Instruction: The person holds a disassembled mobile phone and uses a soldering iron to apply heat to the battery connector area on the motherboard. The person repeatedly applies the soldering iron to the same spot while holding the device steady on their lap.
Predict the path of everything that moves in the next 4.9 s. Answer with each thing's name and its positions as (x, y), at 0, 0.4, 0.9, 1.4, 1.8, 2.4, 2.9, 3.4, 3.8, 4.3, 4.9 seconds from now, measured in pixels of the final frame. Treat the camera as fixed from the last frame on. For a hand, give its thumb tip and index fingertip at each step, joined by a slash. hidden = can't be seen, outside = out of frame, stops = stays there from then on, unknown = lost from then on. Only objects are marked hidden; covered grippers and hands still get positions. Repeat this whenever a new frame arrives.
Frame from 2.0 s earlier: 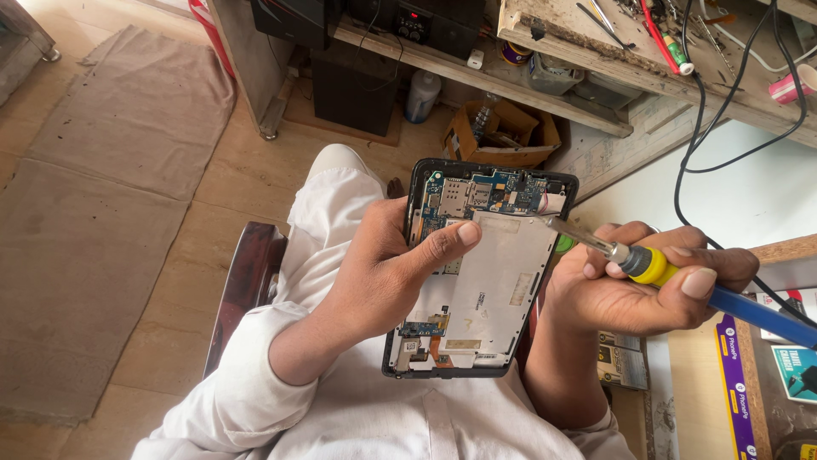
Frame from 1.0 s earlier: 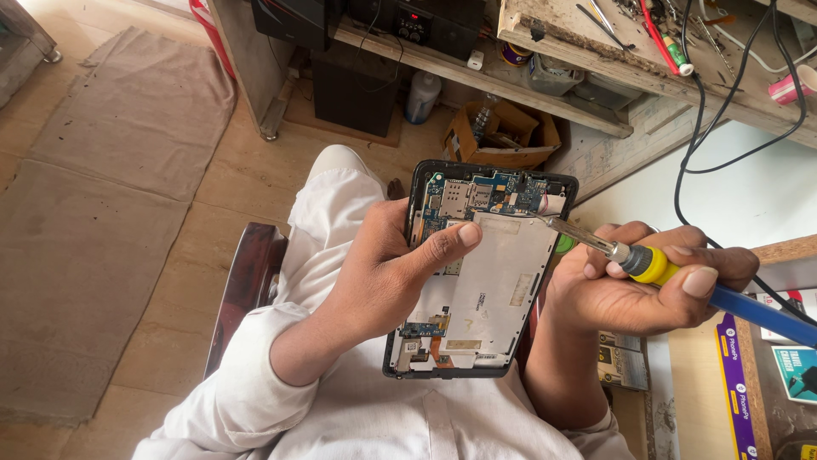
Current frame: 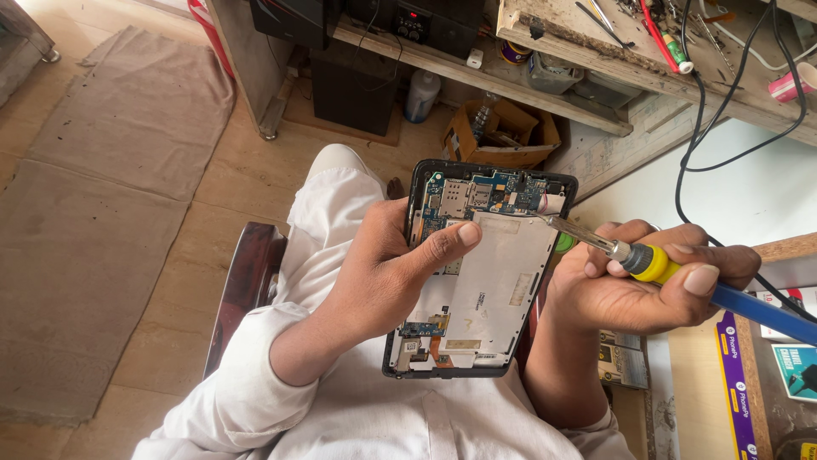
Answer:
right hand: (719, 256)/(694, 254) (721, 256)/(696, 253) (713, 252)/(690, 252) (714, 255)/(696, 255) (719, 260)/(691, 253) (721, 258)/(698, 252) (717, 255)/(695, 253) (708, 246)/(665, 257) (705, 240)/(679, 241) stops

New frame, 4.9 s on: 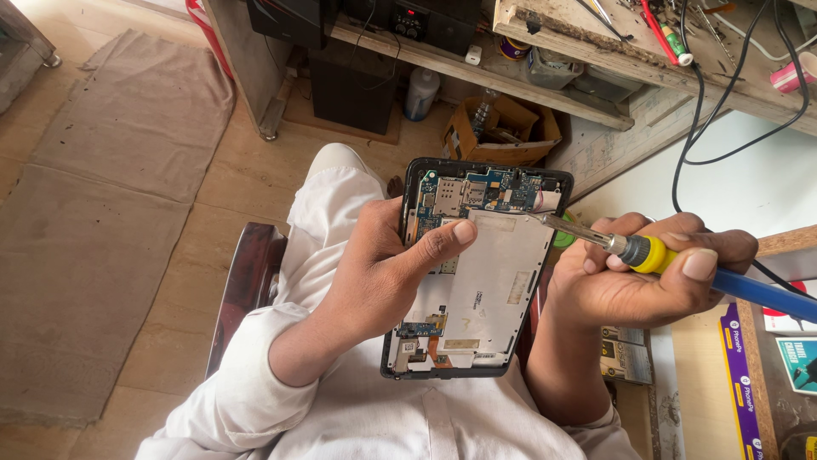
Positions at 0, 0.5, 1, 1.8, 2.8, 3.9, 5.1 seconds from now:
opened black phone with exposed motherboard: (475, 268) (475, 268) (476, 268) (481, 266) (480, 266) (474, 203) (496, 266)
blue and yellow soldering iron: (661, 259) (670, 265) (674, 260) (674, 255) (671, 256) (729, 279) (711, 277)
left hand: (466, 229)/(460, 246) (470, 228)/(453, 251) (469, 222)/(466, 239) (475, 223)/(474, 245) (475, 222)/(471, 245) (461, 216)/(461, 186) (490, 230)/(474, 247)
right hand: (711, 242)/(683, 243) (723, 246)/(697, 250) (732, 242)/(699, 250) (732, 234)/(698, 241) (726, 238)/(702, 241) (799, 285)/(720, 274) (784, 275)/(727, 252)

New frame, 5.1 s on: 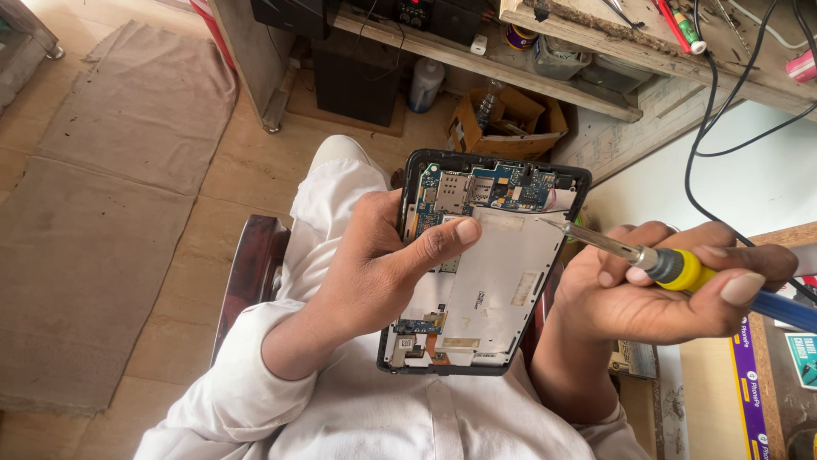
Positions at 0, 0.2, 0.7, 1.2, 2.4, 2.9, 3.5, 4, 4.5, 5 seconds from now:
opened black phone with exposed motherboard: (479, 263) (482, 267) (483, 268) (483, 269) (483, 266) (482, 265) (483, 265) (480, 244) (465, 243) (465, 244)
blue and yellow soldering iron: (691, 275) (679, 271) (676, 274) (679, 276) (677, 273) (673, 273) (668, 273) (660, 285) (629, 255) (619, 255)
left hand: (473, 228)/(458, 244) (476, 233)/(468, 247) (482, 237)/(466, 255) (483, 236)/(467, 255) (482, 234)/(472, 249) (480, 233)/(468, 250) (481, 235)/(473, 247) (466, 219)/(477, 227) (450, 220)/(465, 233) (451, 222)/(464, 238)
right hand: (760, 273)/(708, 250) (747, 267)/(711, 253) (744, 271)/(714, 259) (746, 271)/(723, 254) (743, 268)/(717, 252) (719, 263)/(715, 259) (683, 254)/(737, 262) (689, 271)/(686, 269) (680, 234)/(649, 234) (661, 241)/(633, 237)

